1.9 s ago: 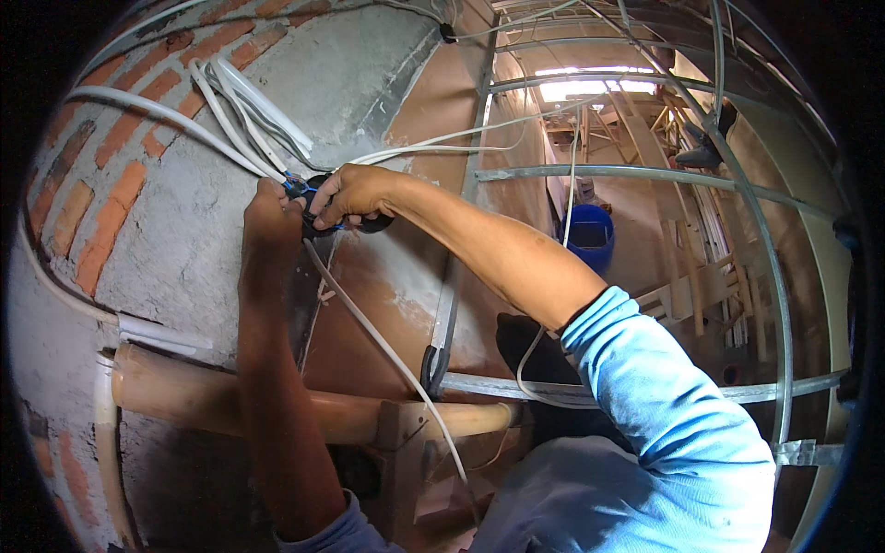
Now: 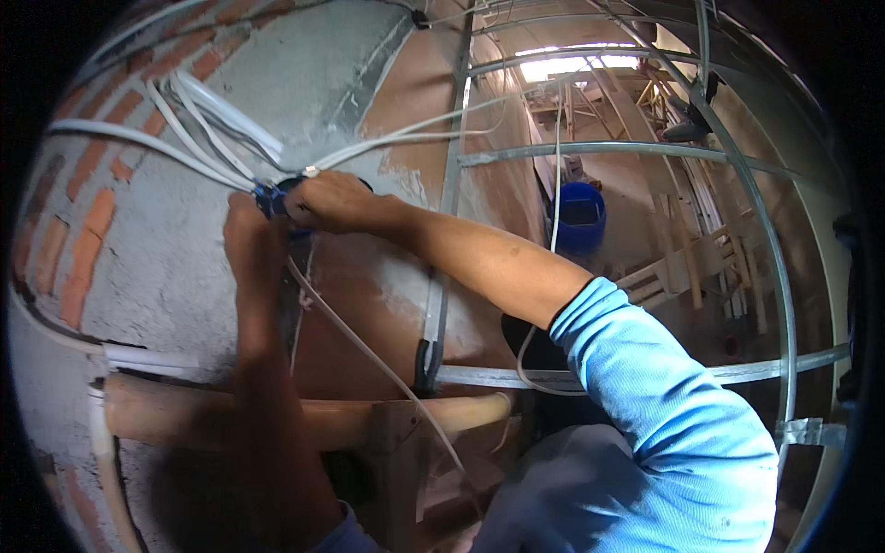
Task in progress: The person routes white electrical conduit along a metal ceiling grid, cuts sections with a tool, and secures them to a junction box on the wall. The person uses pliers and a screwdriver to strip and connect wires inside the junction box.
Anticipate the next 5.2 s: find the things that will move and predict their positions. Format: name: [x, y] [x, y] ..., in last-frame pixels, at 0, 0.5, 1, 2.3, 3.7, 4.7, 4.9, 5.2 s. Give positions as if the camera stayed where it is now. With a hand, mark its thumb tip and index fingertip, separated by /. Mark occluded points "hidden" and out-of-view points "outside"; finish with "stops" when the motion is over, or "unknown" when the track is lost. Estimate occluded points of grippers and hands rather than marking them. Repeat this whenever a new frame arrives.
black round junction box: [282, 205] [276, 242] [284, 206] [302, 197] stops
blue wires with stripped ends: [270, 194] hidden hidden [276, 188] [294, 181] stops
left hand: [278, 211]/[256, 206] [337, 215]/[328, 215] [274, 255]/[265, 241] [283, 214]/[258, 198] [285, 194]/[253, 174] [237, 177]/[229, 187] [237, 145]/[220, 154] [228, 152]/[220, 153]
right hand: [298, 218]/[304, 216] [376, 187]/[376, 182] [352, 219]/[355, 215] [277, 175]/[259, 173] [303, 160]/[305, 159] [246, 151]/[253, 156] stops

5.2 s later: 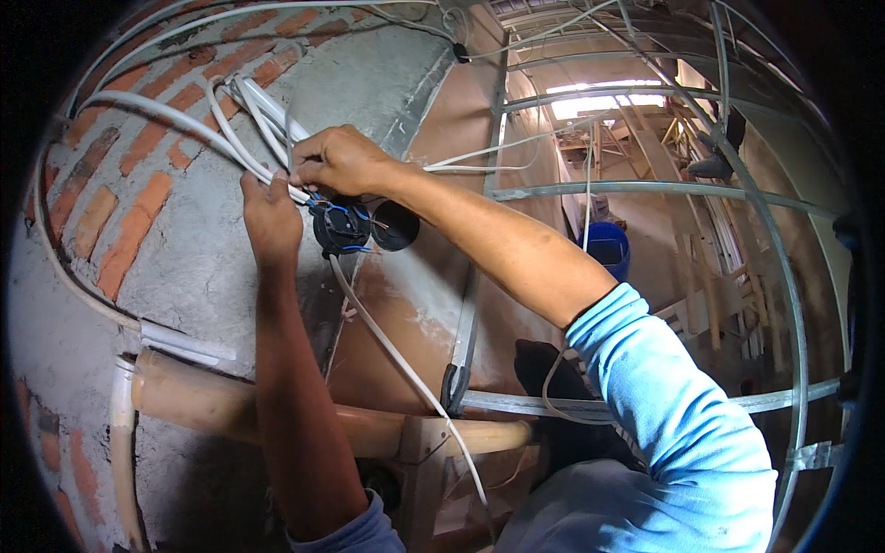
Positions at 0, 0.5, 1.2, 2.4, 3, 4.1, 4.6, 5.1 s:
blue wires with stripped ends: [344, 210] hidden hidden [332, 209] [337, 212] [359, 210] [358, 212] [372, 202]
left hand: [279, 171]/[270, 170] [289, 164]/[282, 170] [286, 170]/[271, 176] [273, 171]/[243, 167] [325, 211]/[326, 204] [340, 201]/[338, 197] [338, 204]/[345, 194] [339, 197]/[343, 187]
right hand: [296, 179]/[300, 176] [307, 189]/[312, 181] [334, 225]/[337, 217] [358, 215]/[354, 217] [357, 217]/[351, 221] [376, 204]/[384, 203] [369, 217]/[364, 211] [365, 221]/[362, 204]

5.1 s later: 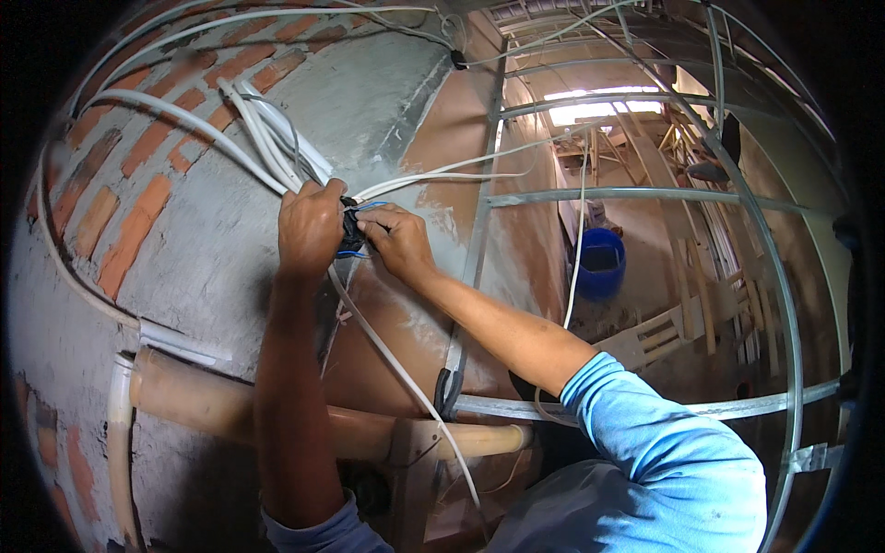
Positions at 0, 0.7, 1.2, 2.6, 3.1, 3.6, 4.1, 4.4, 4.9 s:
blue wires with stripped ends: [368, 207] [354, 209] [344, 211] [338, 209] [341, 207] [343, 205] stops
left hand: [336, 202]/[339, 192] [335, 176]/[330, 164] [352, 214]/[362, 200] [368, 217]/[357, 202] [370, 211]/[359, 200] [362, 209]/[363, 206] [356, 197]/[366, 202] stops
right hand: [361, 226]/[358, 208] [367, 220]/[367, 209] [372, 217]/[366, 209] [363, 212]/[357, 208] [358, 206]/[360, 208] [357, 200]/[360, 201] [368, 188]/[368, 198] [391, 204]/[368, 196] [369, 201]/[383, 212]

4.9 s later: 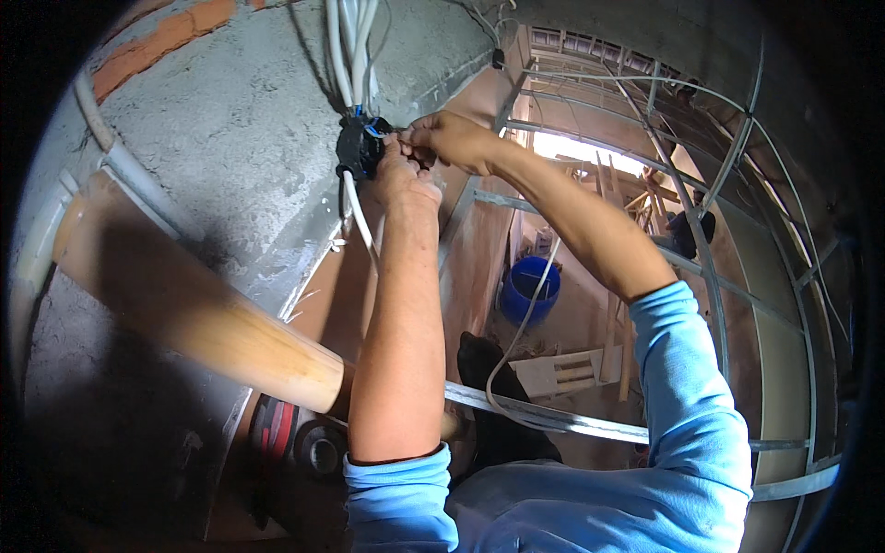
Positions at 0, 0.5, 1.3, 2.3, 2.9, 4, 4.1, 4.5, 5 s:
red and grey pliers: [274, 434] [274, 434] [268, 485] hidden [530, 177] [450, 158] [452, 153] [462, 177] [456, 155]
left hand: [381, 132]/[400, 139] [390, 132]/[403, 144] [405, 133]/[408, 135] [397, 150]/[393, 140] [401, 149]/[401, 139] [382, 130]/[393, 143] stops
right hand: [402, 138]/[408, 155] [404, 137]/[405, 154] [311, 465]/[302, 456] [266, 482]/[261, 465] [520, 180]/[504, 180] [468, 172]/[476, 153] [477, 166]/[479, 149] [464, 192]/[459, 209] [488, 173]/[478, 143]

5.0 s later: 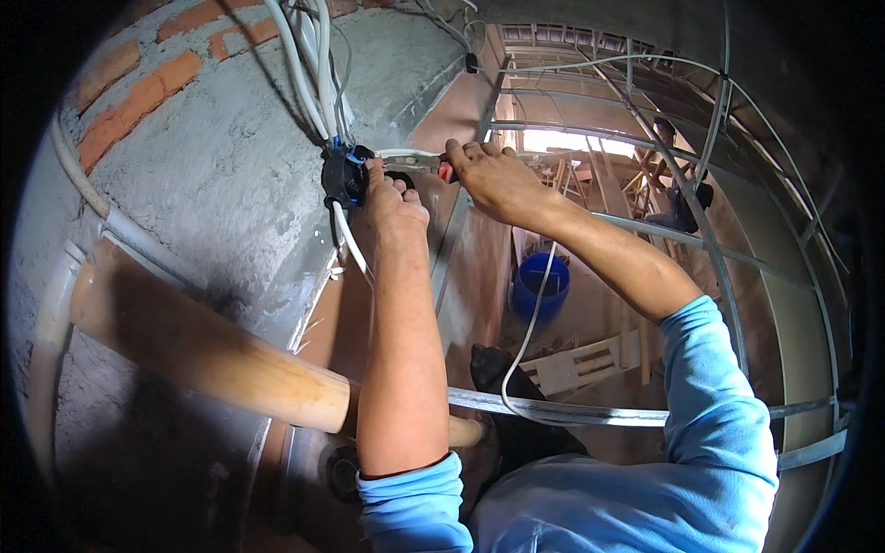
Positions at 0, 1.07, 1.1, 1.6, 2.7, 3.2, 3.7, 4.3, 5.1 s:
red and grey pliers: [438, 169] [450, 195] [451, 194] [443, 174] [460, 190] [450, 179] [456, 198] [434, 169] [450, 189]
right hand: [472, 181]/[457, 153] [448, 212]/[451, 222] [447, 209]/[451, 223] [480, 186]/[464, 143] [471, 208]/[461, 190] [474, 190]/[469, 164] [459, 216]/[455, 208] [461, 177]/[454, 164] [461, 212]/[458, 202]

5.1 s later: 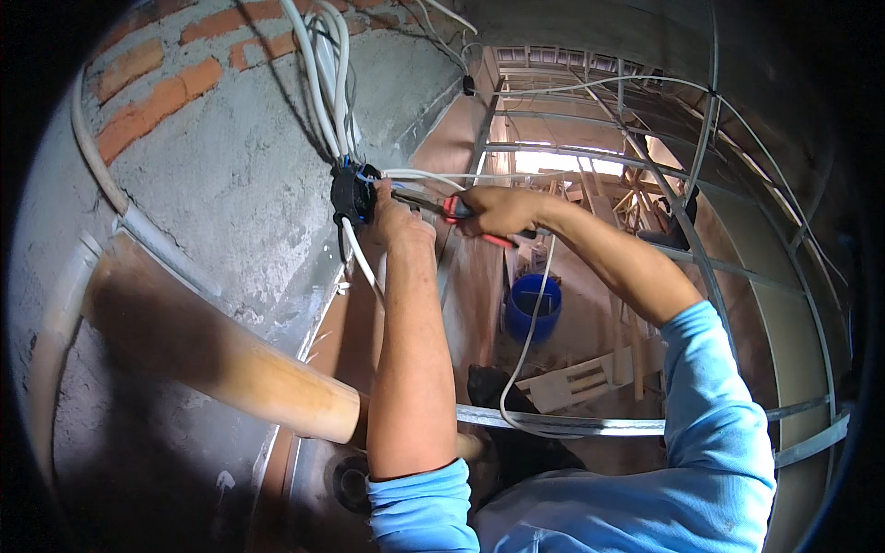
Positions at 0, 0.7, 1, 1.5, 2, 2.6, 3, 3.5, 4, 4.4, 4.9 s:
red and grey pliers: [452, 209] [448, 204] [454, 198] [460, 216] [458, 193] [452, 188] [444, 185] [443, 190] [448, 204] [453, 197] [428, 189]
right hand: [462, 231]/[459, 222] [478, 213]/[470, 185] [473, 211]/[478, 189] [459, 236]/[465, 245] [484, 208]/[473, 163] [476, 201]/[473, 175] [475, 200]/[462, 168] [472, 198]/[469, 179] [453, 220]/[461, 211] [457, 221]/[460, 205] [439, 218]/[447, 207]

